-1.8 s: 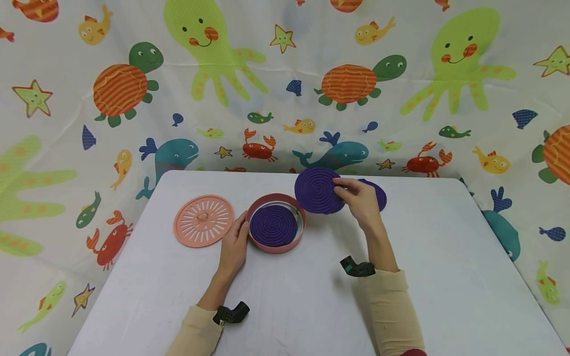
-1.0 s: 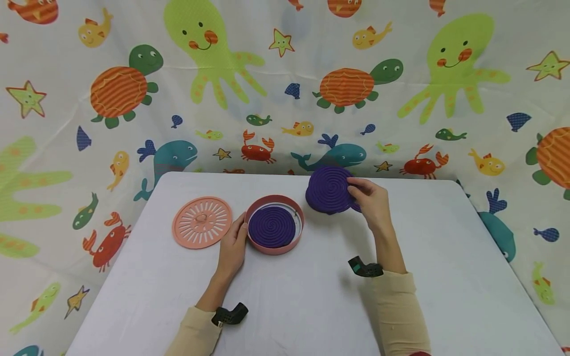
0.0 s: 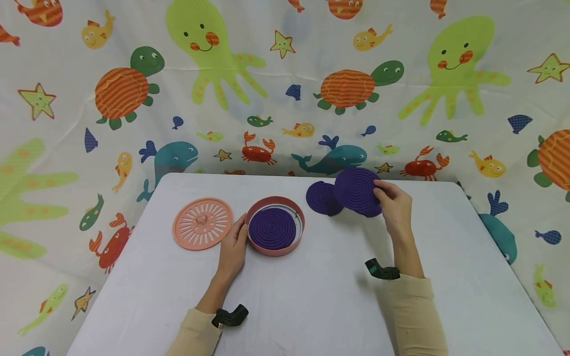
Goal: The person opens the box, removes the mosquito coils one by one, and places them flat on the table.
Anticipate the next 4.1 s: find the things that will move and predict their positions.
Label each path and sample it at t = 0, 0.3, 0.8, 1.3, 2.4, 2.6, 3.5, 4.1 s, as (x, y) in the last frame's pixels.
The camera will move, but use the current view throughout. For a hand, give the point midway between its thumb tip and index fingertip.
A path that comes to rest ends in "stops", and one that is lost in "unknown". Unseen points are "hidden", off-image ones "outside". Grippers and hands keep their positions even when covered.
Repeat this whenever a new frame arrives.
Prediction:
purple mosquito coil: (358, 189) (365, 190) (375, 190) (384, 190) (402, 194) (405, 195) stops
right hand: (371, 185) (378, 185) (388, 186) (398, 187) (418, 191) (420, 193) (422, 197) (421, 197)

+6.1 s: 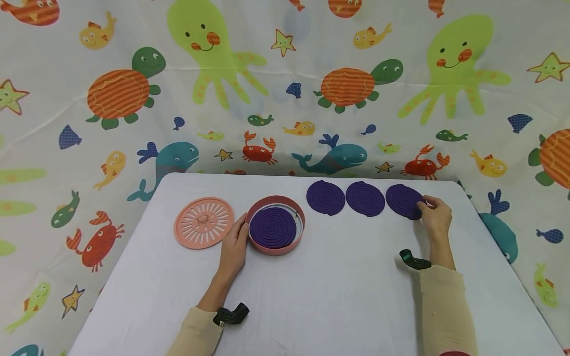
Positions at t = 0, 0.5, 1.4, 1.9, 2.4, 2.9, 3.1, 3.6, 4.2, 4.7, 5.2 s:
right hand: (420, 199) (424, 195) (418, 186) (414, 184) (412, 183) (405, 184) (402, 184) (396, 183) (385, 181) (369, 180) (357, 182)

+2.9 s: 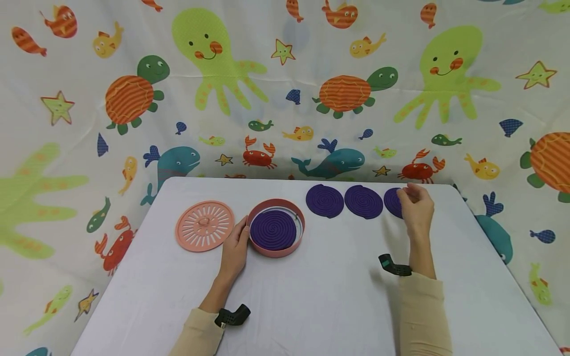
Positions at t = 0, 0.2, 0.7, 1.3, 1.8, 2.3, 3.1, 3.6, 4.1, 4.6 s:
right hand: (401, 186) (399, 186) (393, 185) (382, 183) (366, 182) (355, 184) (329, 187) (316, 190) (303, 194) (288, 201)

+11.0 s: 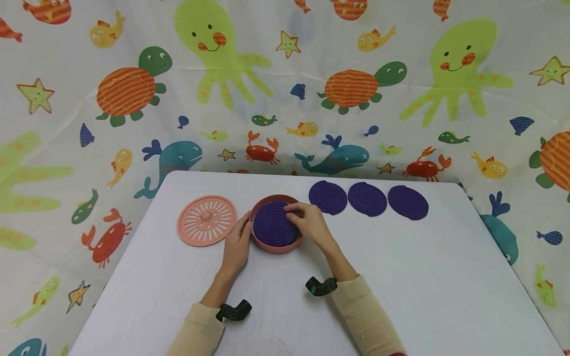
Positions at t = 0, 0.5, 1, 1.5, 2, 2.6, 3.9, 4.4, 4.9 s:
purple mosquito coil: (276, 224) (277, 223) (278, 221) (282, 216) (289, 214) (304, 209) (332, 214) (333, 221) (332, 227)
right hand: (280, 214) (283, 212) (286, 211) (291, 207) (299, 205) (315, 203) (344, 209) (345, 216) (344, 221)

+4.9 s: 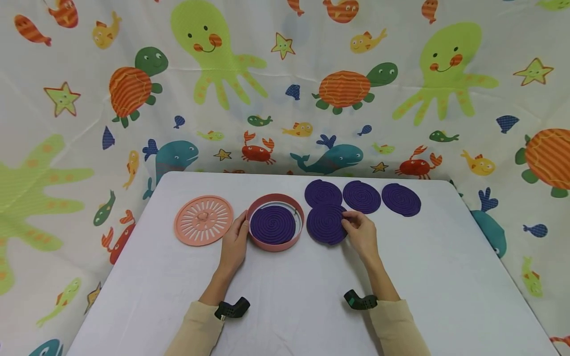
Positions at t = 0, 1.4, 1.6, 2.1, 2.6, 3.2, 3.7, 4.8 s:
right hand: (339, 218) (337, 228) (337, 230) (340, 231) (345, 230) (344, 227) (342, 219) (329, 207)

